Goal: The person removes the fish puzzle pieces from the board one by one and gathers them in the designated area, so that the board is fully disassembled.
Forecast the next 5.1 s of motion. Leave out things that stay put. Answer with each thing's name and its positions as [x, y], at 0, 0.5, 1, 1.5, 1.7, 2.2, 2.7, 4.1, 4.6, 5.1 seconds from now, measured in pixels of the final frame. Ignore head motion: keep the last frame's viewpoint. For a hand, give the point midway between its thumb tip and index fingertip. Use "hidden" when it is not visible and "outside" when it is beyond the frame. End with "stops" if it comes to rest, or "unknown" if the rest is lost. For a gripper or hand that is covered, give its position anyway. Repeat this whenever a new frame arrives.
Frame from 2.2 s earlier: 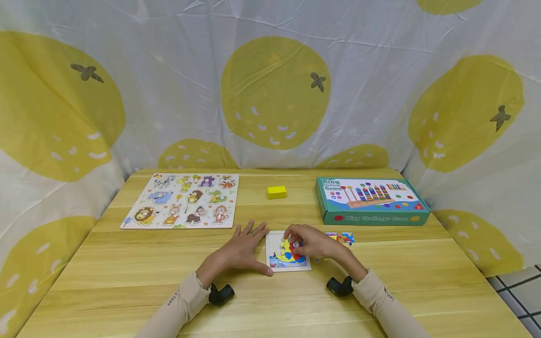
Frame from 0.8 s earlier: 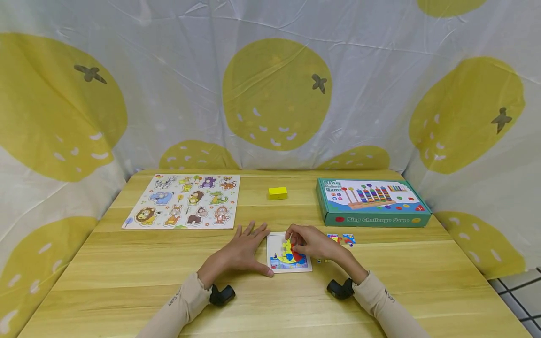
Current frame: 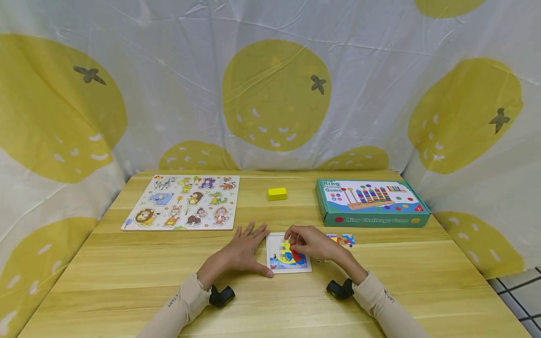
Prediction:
yellow jigsaw piece with blue spot: [287, 251] [288, 250] [305, 245] [326, 249] [333, 252] [339, 254] stops
right hand: [282, 246] [282, 245] [300, 242] [322, 245] [329, 247] [335, 249] [334, 250] [315, 244] [293, 247] [292, 248]

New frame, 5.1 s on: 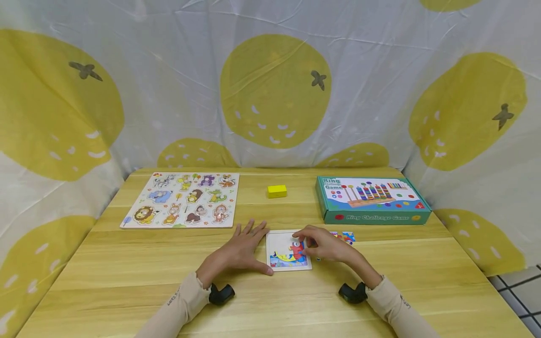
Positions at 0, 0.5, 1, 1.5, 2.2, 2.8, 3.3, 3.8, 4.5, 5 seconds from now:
red fish-face jigsaw piece: [298, 250] [298, 249] [299, 248] [298, 248] [299, 246] [310, 243] [331, 242] [344, 246] [352, 250] [354, 251]
right hand: [292, 246] [293, 251] [292, 251] [292, 250] [293, 246] [306, 244] [327, 244] [340, 248] [351, 252] [352, 254]

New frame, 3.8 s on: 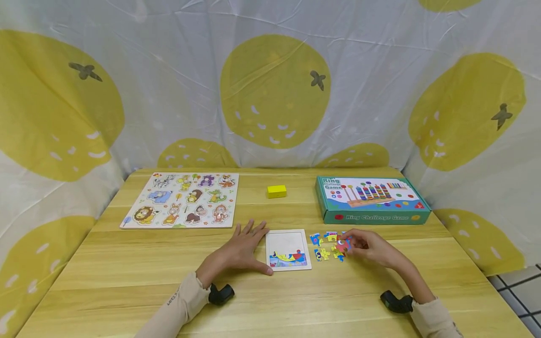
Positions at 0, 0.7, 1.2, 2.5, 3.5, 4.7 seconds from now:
red fish-face jigsaw piece: [343, 246] [352, 250] stops
right hand: [339, 248] [350, 252] [351, 254] [349, 250] [278, 249] [274, 258]

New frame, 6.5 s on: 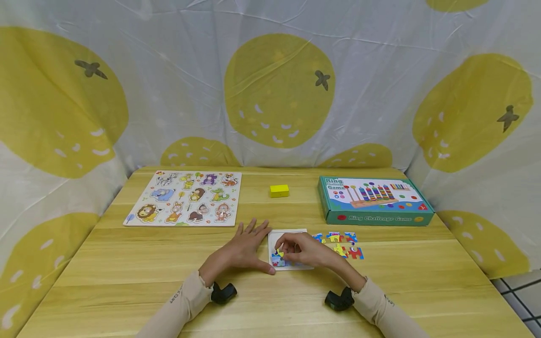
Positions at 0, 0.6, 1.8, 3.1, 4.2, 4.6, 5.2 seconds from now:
blue and pink corner jigsaw piece: [278, 258] [288, 257] [328, 272] stops
right hand: [273, 255] [284, 254] [324, 269] [325, 269] [313, 260] [294, 253] [291, 260]

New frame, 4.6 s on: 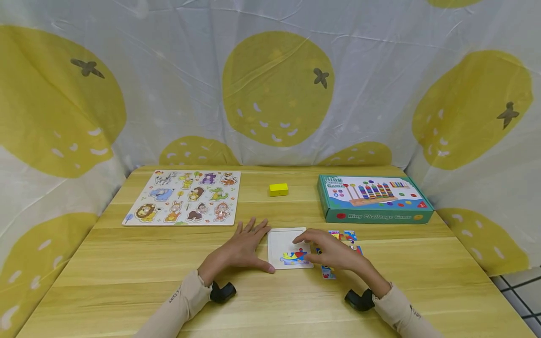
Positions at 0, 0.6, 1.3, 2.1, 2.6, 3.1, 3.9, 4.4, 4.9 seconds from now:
yellow and blue edge jigsaw piece: [290, 258] [290, 258] [290, 258] [290, 258] [289, 258] [289, 257] [289, 257] [300, 257] [321, 257]
right hand: [293, 252] [290, 259] [290, 259] [289, 259] [289, 260] [289, 259] [288, 257] [299, 257] [320, 258]

